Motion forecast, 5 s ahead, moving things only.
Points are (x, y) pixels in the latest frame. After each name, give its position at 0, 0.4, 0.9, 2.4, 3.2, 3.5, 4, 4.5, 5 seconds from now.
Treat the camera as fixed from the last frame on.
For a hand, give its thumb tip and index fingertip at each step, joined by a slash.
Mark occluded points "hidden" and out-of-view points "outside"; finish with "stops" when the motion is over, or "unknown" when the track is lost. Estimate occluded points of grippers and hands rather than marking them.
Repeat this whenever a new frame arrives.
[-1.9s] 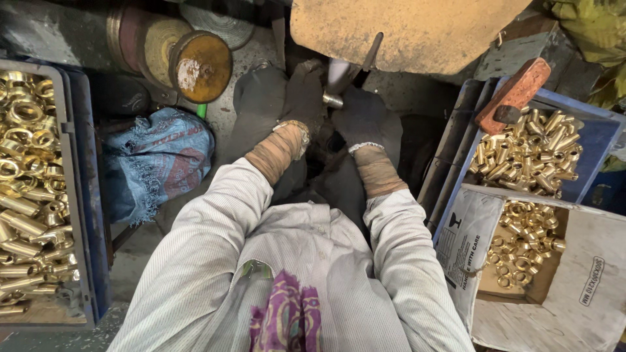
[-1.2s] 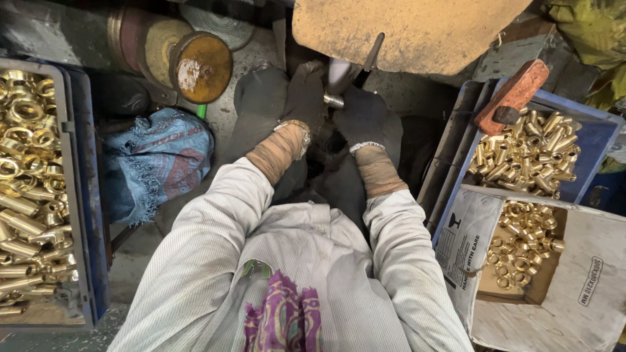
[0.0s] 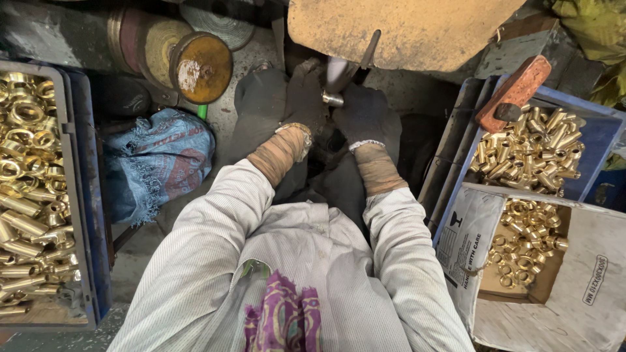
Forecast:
metal rod with brass ring: (337, 100) (335, 100) (336, 101) (338, 168) (333, 95) stops
left hand: (314, 72)/(319, 62) (311, 68)/(315, 55) (314, 71)/(321, 63) (339, 110)/(353, 97) (316, 87)/(317, 63) (315, 76)/(317, 61) (312, 70)/(318, 60) (307, 67)/(313, 56) (315, 69)/(320, 59)
right hand: (341, 102)/(342, 96) (340, 102)/(342, 97) (341, 102)/(341, 94) (321, 181)/(322, 174) (337, 104)/(340, 95) (338, 104)/(340, 97) (337, 105)/(339, 96) (338, 102)/(339, 91) (338, 103)/(339, 90)

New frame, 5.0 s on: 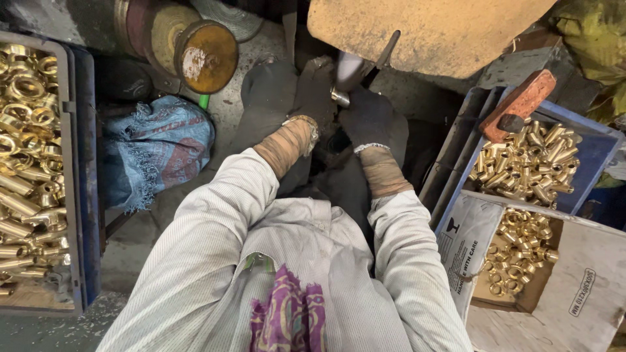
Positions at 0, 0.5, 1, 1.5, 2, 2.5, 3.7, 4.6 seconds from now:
metal rod with brass ring: (343, 99) (344, 99) (345, 100) (344, 100) (339, 150) (343, 210) (330, 207) (288, 194)
left hand: (327, 73)/(332, 63) (327, 71)/(331, 61) (327, 71)/(330, 59) (330, 83)/(332, 69) (344, 111)/(351, 105) (361, 164)/(389, 161) (363, 176)/(380, 172) (269, 193)/(285, 164)
right hand: (348, 107)/(349, 95) (347, 106)/(349, 95) (348, 107)/(349, 96) (346, 109)/(350, 98) (330, 168)/(336, 159) (331, 225)/(323, 192) (306, 228)/(307, 212) (281, 219)/(278, 183)

